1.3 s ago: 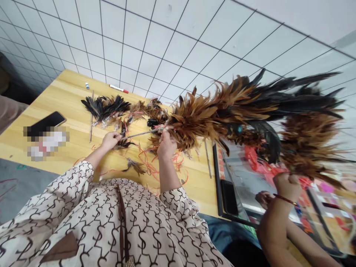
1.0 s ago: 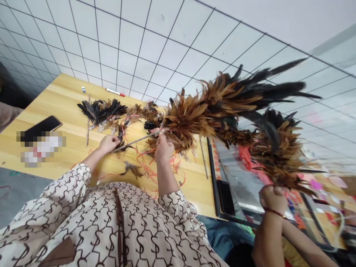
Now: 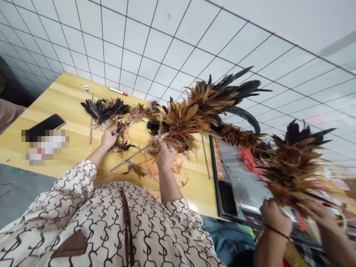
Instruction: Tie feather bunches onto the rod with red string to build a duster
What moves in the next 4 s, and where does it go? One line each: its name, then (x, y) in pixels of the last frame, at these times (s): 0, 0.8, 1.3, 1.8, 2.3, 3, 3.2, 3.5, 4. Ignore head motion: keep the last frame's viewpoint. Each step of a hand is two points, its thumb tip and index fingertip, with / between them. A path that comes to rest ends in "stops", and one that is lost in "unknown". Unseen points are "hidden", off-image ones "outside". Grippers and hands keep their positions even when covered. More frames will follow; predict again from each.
feather duster on rod: (190, 115) (189, 116) (190, 116) (190, 118) (190, 119) (189, 117) (189, 117) (183, 117) hidden
small brown feather bunch: (120, 130) (122, 134) (122, 140) (121, 140) (121, 140) (121, 139) (117, 133) (116, 127) (127, 121)
left hand: (117, 136)/(117, 136) (115, 141)/(114, 137) (115, 138)/(114, 138) (105, 129)/(106, 126) (104, 129)/(106, 130) (113, 142)/(115, 141) (113, 139)/(111, 140) (116, 134)/(112, 137) (127, 135)/(123, 136)

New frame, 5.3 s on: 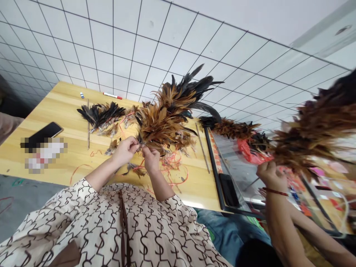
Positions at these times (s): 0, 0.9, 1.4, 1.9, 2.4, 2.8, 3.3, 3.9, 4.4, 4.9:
feather duster on rod: (163, 116) (162, 119) (165, 121) (165, 119) (163, 119) (163, 118) (160, 119) (162, 118) (153, 122) (161, 135)
left hand: (138, 146)/(136, 147) (139, 148)/(135, 145) (139, 146)/(136, 151) (135, 151)/(138, 150) (134, 153)/(139, 143) (140, 147)/(140, 151) (137, 146)/(134, 152) (135, 147)/(139, 147) (131, 145)/(133, 149) (129, 150)/(132, 145)
right hand: (142, 144)/(145, 152) (142, 144)/(146, 153) (141, 142)/(145, 153) (139, 144)/(140, 152) (138, 142)/(142, 153) (140, 143)/(142, 153) (139, 143)/(139, 151) (137, 143)/(137, 149) (133, 145)/(134, 153) (135, 146)/(134, 150)

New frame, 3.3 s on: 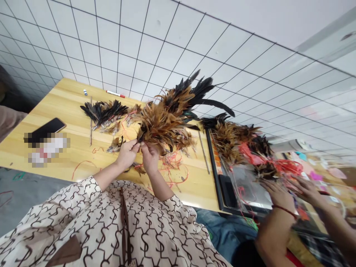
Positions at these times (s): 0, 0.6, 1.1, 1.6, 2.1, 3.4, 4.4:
feather duster on rod: (164, 119) (165, 117) (156, 121) (163, 134) (164, 141) (149, 162) (147, 94)
red string: (172, 160) (172, 160) (172, 160) (172, 162) (172, 162) (164, 172) (156, 149)
left hand: (139, 144)/(137, 150) (138, 145)/(142, 145) (133, 143)/(135, 147) (131, 148)/(134, 144) (133, 146)/(134, 144) (121, 153)/(126, 152) (126, 128)/(121, 132)
right hand: (142, 141)/(141, 150) (140, 141)/(139, 147) (135, 143)/(136, 151) (137, 145)/(136, 148) (138, 140)/(139, 142) (159, 153)/(160, 154) (157, 152)/(159, 156)

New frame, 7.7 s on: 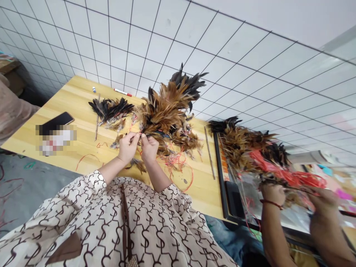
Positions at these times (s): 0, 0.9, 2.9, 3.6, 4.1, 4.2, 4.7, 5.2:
feather duster on rod: (164, 109) (163, 111) (172, 109) (171, 115) (169, 113) (168, 113) (162, 113) (163, 110)
small tan feather bunch: hidden hidden (120, 123) (119, 121) (118, 117) (118, 116) (137, 114) (149, 123)
left hand: (139, 135)/(140, 140) (135, 134)/(134, 138) (143, 143)/(147, 141) (114, 124)/(116, 122) (109, 120)/(111, 121) (108, 120)/(110, 121) (133, 128)/(129, 127) (146, 136)/(143, 136)
right hand: (141, 131)/(144, 142) (137, 132)/(141, 141) (149, 132)/(147, 139) (150, 135)/(147, 140) (148, 135)/(146, 141) (148, 135)/(146, 141) (145, 135)/(143, 142) (144, 134)/(142, 140)

